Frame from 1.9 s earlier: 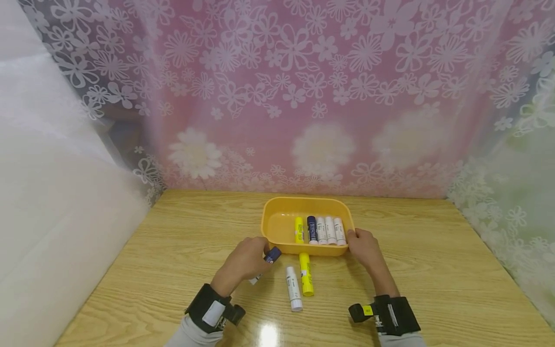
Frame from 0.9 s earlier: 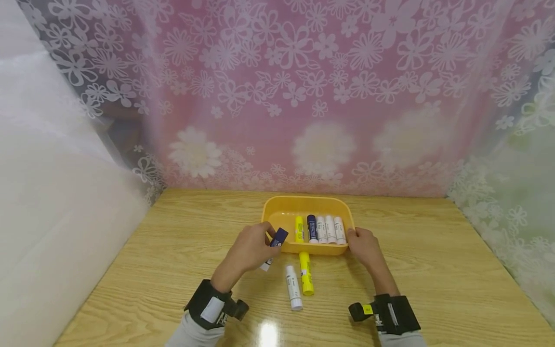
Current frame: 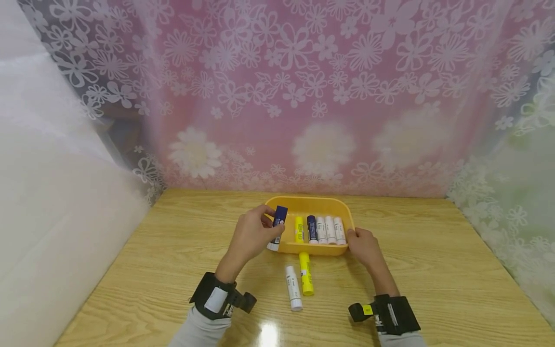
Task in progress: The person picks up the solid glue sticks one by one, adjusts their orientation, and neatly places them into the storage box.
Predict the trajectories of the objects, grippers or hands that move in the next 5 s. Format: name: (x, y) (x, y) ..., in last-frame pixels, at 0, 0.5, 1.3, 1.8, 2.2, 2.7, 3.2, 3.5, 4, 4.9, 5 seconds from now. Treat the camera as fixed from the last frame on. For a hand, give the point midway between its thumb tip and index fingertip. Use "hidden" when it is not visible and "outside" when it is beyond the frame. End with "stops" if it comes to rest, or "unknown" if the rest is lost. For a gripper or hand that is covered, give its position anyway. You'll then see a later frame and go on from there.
dark blue glue stick: (277, 227) (280, 220) (284, 213) (285, 210) (286, 209) (286, 210) (285, 212) (286, 213) (286, 214) (286, 222) (287, 223)
left hand: (284, 221) (285, 214) (289, 207) (290, 204) (291, 204) (292, 205) (291, 208) (292, 210) (292, 210) (293, 220) (294, 222)

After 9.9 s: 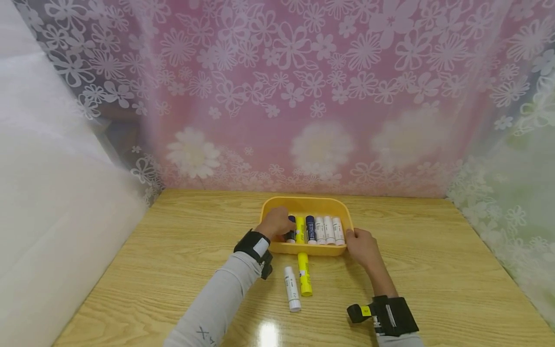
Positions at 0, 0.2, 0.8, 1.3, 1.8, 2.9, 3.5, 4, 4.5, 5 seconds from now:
left hand: (295, 226) (294, 225) (296, 225) (293, 222) (294, 216) (295, 224) (295, 232) (292, 239) (290, 246) (288, 260)

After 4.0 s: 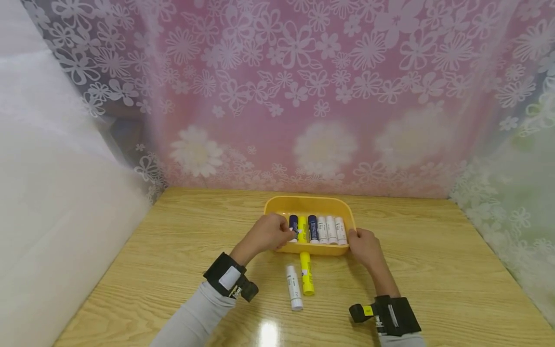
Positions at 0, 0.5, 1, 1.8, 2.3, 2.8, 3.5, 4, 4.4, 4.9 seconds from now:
left hand: (295, 238) (292, 245) (291, 259) (293, 273) (297, 276) stops

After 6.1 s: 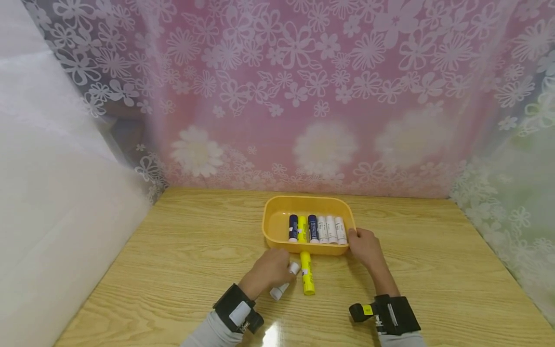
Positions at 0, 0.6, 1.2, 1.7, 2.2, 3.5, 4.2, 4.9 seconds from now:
white glue stick: (285, 280) (283, 280) (282, 275) (282, 271) (281, 268) (275, 247) (271, 222) (272, 218)
left hand: (294, 277) (291, 275) (292, 272) (293, 268) (291, 264) (286, 242) (282, 217) (281, 214)

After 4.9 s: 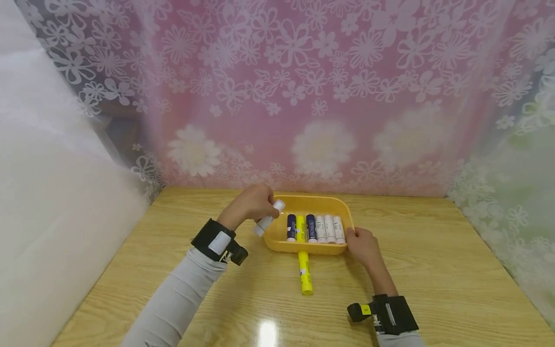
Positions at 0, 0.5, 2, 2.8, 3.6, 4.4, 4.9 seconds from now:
white glue stick: (270, 218) (273, 220) (277, 220) (280, 222) (280, 224) (284, 228) (284, 228)
left hand: (279, 214) (283, 218) (286, 216) (288, 216) (288, 220) (291, 225) (291, 225)

